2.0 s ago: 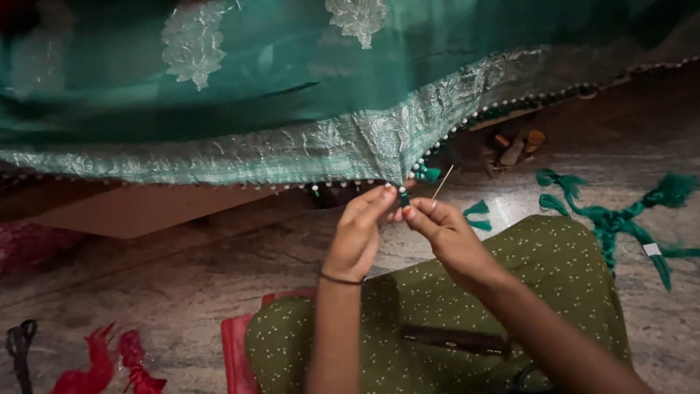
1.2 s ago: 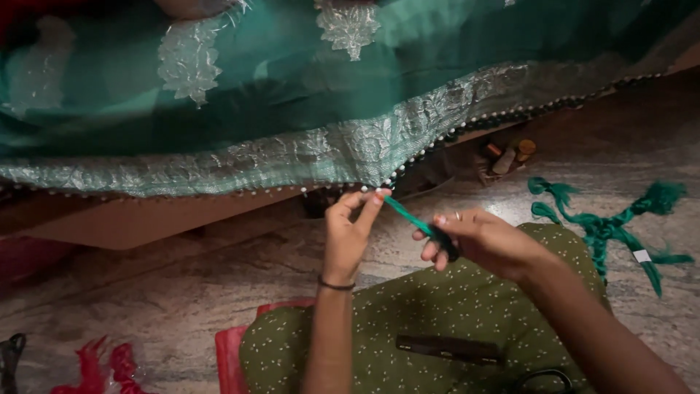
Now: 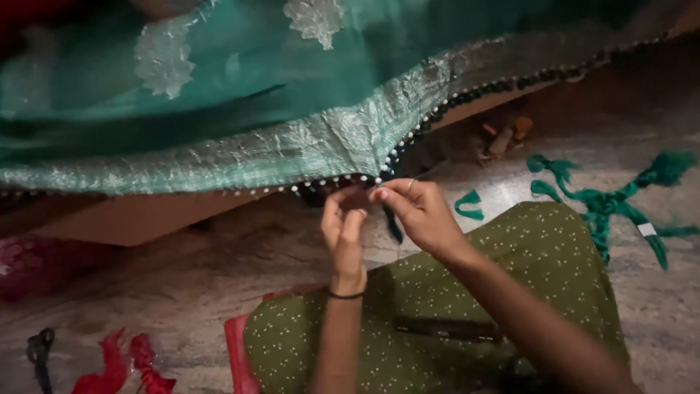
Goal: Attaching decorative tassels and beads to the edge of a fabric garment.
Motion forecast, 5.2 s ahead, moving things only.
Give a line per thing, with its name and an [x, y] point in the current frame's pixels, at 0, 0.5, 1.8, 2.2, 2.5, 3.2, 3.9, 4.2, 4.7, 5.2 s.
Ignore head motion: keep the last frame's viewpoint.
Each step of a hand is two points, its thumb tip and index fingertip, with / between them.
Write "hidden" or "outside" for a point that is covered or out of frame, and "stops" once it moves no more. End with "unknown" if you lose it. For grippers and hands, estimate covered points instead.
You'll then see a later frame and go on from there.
green thread tassel: [390, 219] [380, 222] [378, 203] [383, 204] [377, 204] [371, 204] [374, 221] [371, 212] [384, 204] [386, 228]
dark brown comb: [448, 329] [448, 329] [448, 329] [419, 253] [439, 198] [436, 199] [427, 221] [439, 299] [421, 309] [421, 309]
left hand: [361, 208]/[362, 191] [372, 190]/[382, 188] [371, 185]/[384, 185] [371, 181]/[384, 181] [370, 183]/[381, 185] [372, 181]/[373, 181] [364, 189]/[377, 192] [365, 194]/[374, 189] [359, 203]/[356, 188] [377, 198]/[382, 197]
right hand: [380, 194]/[371, 199] [379, 204]/[369, 200] [434, 298]/[437, 284] [438, 261]/[426, 259] [439, 206]/[404, 194] [432, 193]/[419, 188] [426, 223]/[413, 220] [422, 238]/[412, 231] [380, 197]/[372, 207] [385, 209]/[374, 199]

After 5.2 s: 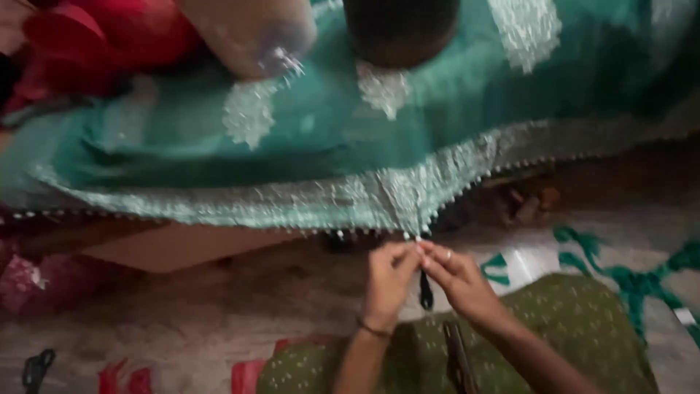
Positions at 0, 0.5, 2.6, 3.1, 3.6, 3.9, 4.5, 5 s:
green thread tassel: [424, 282] hidden [405, 257] [410, 274] [406, 268] [412, 263] [406, 270] hidden
left hand: [419, 252]/[423, 252] [425, 259]/[425, 255] [401, 253]/[403, 252] [408, 256]/[409, 256] [406, 248]/[408, 248] [411, 252]/[414, 252] [403, 255]/[399, 249] [394, 257]/[391, 252]
right hand: [425, 263]/[414, 252] [318, 88]/[315, 82] unknown

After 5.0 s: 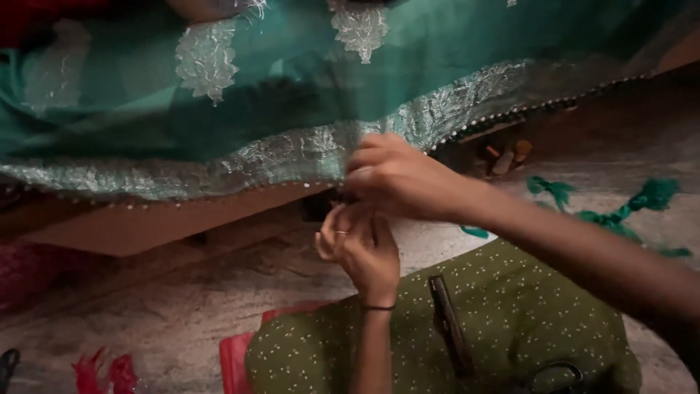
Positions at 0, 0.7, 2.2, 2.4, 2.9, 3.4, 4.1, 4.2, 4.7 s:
green thread tassel: hidden hidden [372, 215] [385, 226] [393, 212] [400, 217] stops
short silver tying thread: hidden hidden [378, 211] [381, 211] [397, 205] [388, 205] [393, 201] [393, 204] [392, 207]
left hand: [378, 214]/[374, 210] [375, 218]/[369, 214] [372, 220]/[372, 217] [382, 221]/[387, 222] [390, 215]/[387, 214] [396, 209]/[392, 211] [382, 214]/[383, 199] [382, 208]/[382, 201] [385, 211]/[383, 204]
right hand: [366, 203]/[365, 192] [379, 216]/[365, 207] [388, 217]/[379, 207] [393, 222]/[387, 210] [408, 212]/[402, 203] [404, 203]/[397, 199] [405, 198]/[400, 199] [407, 203]/[403, 204] [402, 207]/[402, 202]

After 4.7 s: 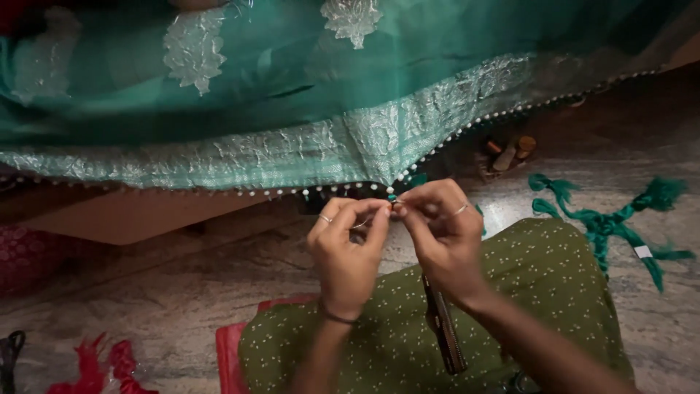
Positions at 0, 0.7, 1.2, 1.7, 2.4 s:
short silver tying thread: [393, 204] [388, 200] [405, 200] [378, 186] [389, 184]
left hand: [385, 208]/[383, 201] [374, 195]/[374, 199] [395, 204]/[397, 200] [375, 193]/[370, 189] [372, 190]/[371, 191]
right hand: [403, 204]/[403, 199] [412, 201]/[408, 202] [411, 195]/[411, 197] [398, 183]/[389, 180] [410, 191]/[412, 187]

